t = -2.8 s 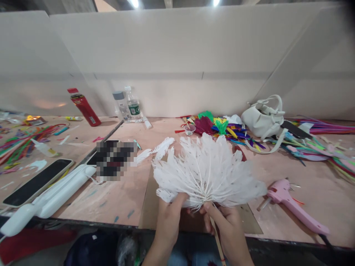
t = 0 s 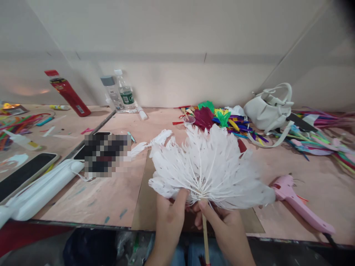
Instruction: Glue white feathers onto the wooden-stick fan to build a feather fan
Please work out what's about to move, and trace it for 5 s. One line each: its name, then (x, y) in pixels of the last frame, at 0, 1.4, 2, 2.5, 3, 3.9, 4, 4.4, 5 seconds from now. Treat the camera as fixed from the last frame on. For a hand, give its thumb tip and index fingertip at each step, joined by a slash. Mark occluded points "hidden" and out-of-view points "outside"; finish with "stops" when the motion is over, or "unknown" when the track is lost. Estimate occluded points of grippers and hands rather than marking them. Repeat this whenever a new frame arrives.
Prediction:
white feather fan with wooden handle: (205, 174) (206, 173) (169, 163) (189, 159) (186, 168) stops
left hand: (186, 186)/(181, 182) (205, 196)/(202, 202) (177, 183)/(178, 198) (191, 190)/(190, 184) (188, 192)/(185, 184) (189, 188)/(188, 180) (188, 187)/(188, 179) (190, 187)/(189, 179) (196, 190)/(193, 181)
right hand: (199, 199)/(195, 210) (205, 196)/(199, 208) (187, 205)/(193, 204) (204, 211)/(197, 208) (200, 222)/(195, 209) (213, 196)/(212, 188) (213, 195)/(211, 189) (215, 196)/(213, 189) (251, 185)/(249, 186)

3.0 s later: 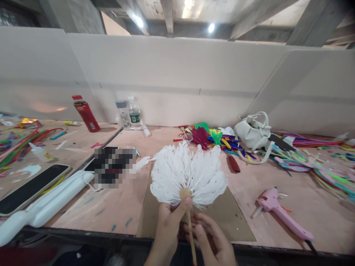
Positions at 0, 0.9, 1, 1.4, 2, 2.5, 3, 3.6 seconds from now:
left hand: (189, 197)/(186, 192) (190, 194)/(189, 189) (189, 193)/(188, 189) (190, 193)/(190, 188) (196, 195)/(193, 189) (199, 200)/(196, 190) (196, 200)/(194, 203) (193, 199)/(192, 199)
right hand: (199, 223)/(195, 216) (210, 201)/(209, 196) (209, 201)/(209, 197) (211, 201)/(210, 198) (239, 192)/(239, 194) (211, 194)/(210, 181) (209, 194)/(209, 182) (205, 199)/(204, 190)

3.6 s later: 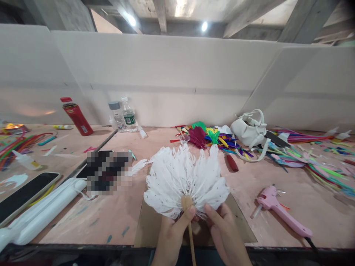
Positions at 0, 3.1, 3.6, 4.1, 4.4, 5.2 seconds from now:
white feather fan with wooden handle: (186, 183) (194, 192) stops
white feather: hidden (150, 150) (171, 168) (186, 155) (191, 154) (195, 151)
left hand: (193, 205)/(191, 204) (140, 152)/(144, 154) (162, 158)/(165, 161) (177, 154)/(177, 157) (187, 170)/(186, 170) (186, 173)/(183, 179)

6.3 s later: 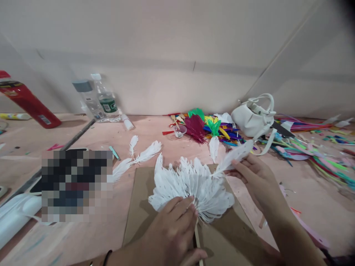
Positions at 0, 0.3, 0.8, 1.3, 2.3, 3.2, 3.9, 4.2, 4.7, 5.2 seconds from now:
white feather: (234, 157) (230, 161) (209, 179) (210, 178) (208, 180) (203, 178) (209, 178) stops
left hand: (211, 262)/(202, 218) (205, 249)/(201, 215) (202, 243)/(197, 230) (202, 247)/(199, 223) (201, 244)/(201, 220) (203, 242)/(201, 217) (201, 241)/(203, 222) (200, 237)/(201, 220) (200, 236)/(201, 220) (198, 238)/(202, 229)
right hand: (230, 159)/(229, 156) (225, 164)/(226, 163) (206, 184)/(214, 184) (207, 184)/(213, 182) (214, 170)/(212, 170) (207, 171)/(207, 174) (211, 177)/(209, 181) (211, 178)/(211, 182) (213, 179)/(217, 185) (212, 179)/(214, 185)

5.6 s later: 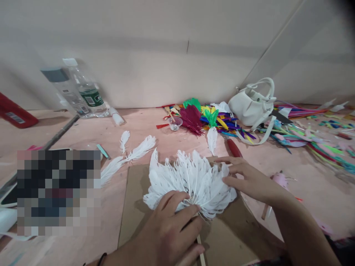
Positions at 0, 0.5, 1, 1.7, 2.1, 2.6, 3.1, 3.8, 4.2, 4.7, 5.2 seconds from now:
white feather fan with wooden handle: (189, 185) (182, 186) (185, 188) (185, 191) stops
white feather: (218, 180) (220, 181) (232, 155) (186, 170) (185, 169) (186, 170) (190, 168) (188, 165) (187, 166) (187, 166) (189, 168)
left hand: (201, 242)/(205, 226) (203, 242)/(203, 226) (206, 254)/(192, 243) outside/(188, 237) outside/(193, 229) (210, 264)/(198, 212) (193, 231)/(193, 206) (195, 234)/(192, 216) (198, 233)/(192, 221) (196, 232)/(189, 223) (195, 236)/(198, 222)
right hand: (222, 178)/(225, 187) (221, 182)/(218, 186) (238, 157)/(234, 159) (191, 166)/(194, 171) (188, 166)/(192, 171) (190, 164)/(192, 166) (197, 153)/(193, 151) (188, 167)/(195, 172) (188, 166)/(191, 170) (188, 167)/(191, 170) (187, 162)/(194, 157)

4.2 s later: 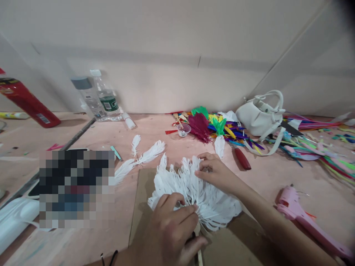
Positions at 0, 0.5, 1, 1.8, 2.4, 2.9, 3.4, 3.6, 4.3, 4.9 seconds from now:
white feather: (196, 171) (196, 172) (198, 174) (206, 181) (205, 175) (205, 155) (199, 151) (199, 151) (199, 152) (198, 156)
white feather: (151, 152) (151, 152) (151, 152) (151, 152) (151, 152) (151, 152) (151, 152) (151, 152) (150, 149) (181, 156)
left hand: (208, 239)/(202, 226) (205, 238)/(199, 228) (203, 241)/(207, 228) (202, 244)/(207, 227) (202, 241)/(203, 228) (201, 241)/(197, 229) (200, 241)/(195, 237) (168, 181)/(168, 188) (140, 164)/(146, 164) (179, 181)/(175, 190)
right hand: (196, 172)/(199, 176) (196, 173)/(199, 176) (195, 167)/(202, 163) (213, 149)/(213, 150) (202, 164)/(202, 169) (206, 157)/(209, 158) (211, 156)/(205, 148) (212, 154)/(207, 150) (210, 156)/(205, 155) (185, 183)/(188, 185)

